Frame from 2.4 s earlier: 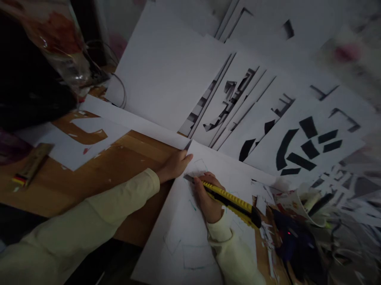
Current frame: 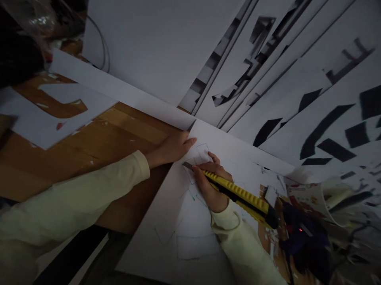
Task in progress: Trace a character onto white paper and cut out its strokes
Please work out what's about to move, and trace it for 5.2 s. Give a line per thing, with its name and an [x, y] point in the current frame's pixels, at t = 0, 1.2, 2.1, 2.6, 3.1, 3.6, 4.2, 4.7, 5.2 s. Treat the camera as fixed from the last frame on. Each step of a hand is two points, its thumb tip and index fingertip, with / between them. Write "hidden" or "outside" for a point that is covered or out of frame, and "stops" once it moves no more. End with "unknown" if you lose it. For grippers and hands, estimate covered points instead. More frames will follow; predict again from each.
yellow and black utility knife: [233, 192] [230, 193] [235, 201] [238, 207] [242, 212] [246, 218] [246, 219] [247, 224] [241, 229]
white sheet with pencil-traced strokes: [198, 211] [199, 212] [200, 212] [200, 213] [201, 213] [201, 214] [198, 213] [207, 208] [214, 200]
left hand: [195, 139]/[187, 146] [195, 138]/[187, 146] [196, 139]/[186, 146] [196, 139]/[186, 146] [196, 141]/[185, 147] [197, 140]/[186, 147] [197, 141]/[185, 147] [197, 166]/[199, 148] unknown
right hand: [193, 168]/[195, 171] [191, 168]/[194, 173] [194, 175]/[195, 179] [196, 181]/[198, 184] [198, 187]/[199, 189] [200, 190]/[200, 192] [200, 189]/[202, 193] [209, 191]/[207, 194] [214, 198]/[215, 200]

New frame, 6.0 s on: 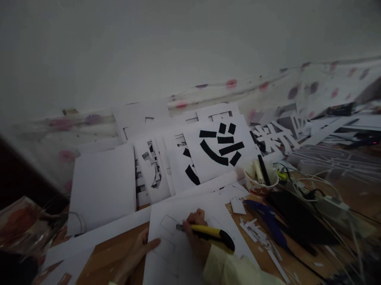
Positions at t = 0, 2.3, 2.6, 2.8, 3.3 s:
yellow and black utility knife: [207, 234] hidden hidden [206, 239] [204, 251]
white sheet with pencil-traced strokes: [192, 241] [184, 225] [183, 225] [188, 233] [185, 230]
left hand: [161, 240]/[163, 229] [142, 233]/[159, 227] [144, 232]/[160, 228] [148, 235]/[162, 234] [163, 250]/[167, 233]

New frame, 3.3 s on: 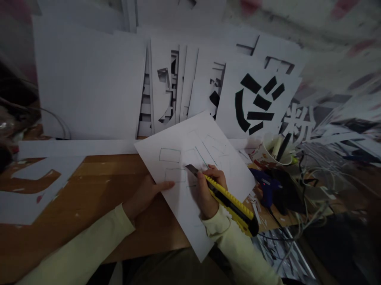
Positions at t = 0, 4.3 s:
yellow and black utility knife: [223, 197] [221, 219]
right hand: [200, 173]/[202, 175] [185, 191]/[190, 197]

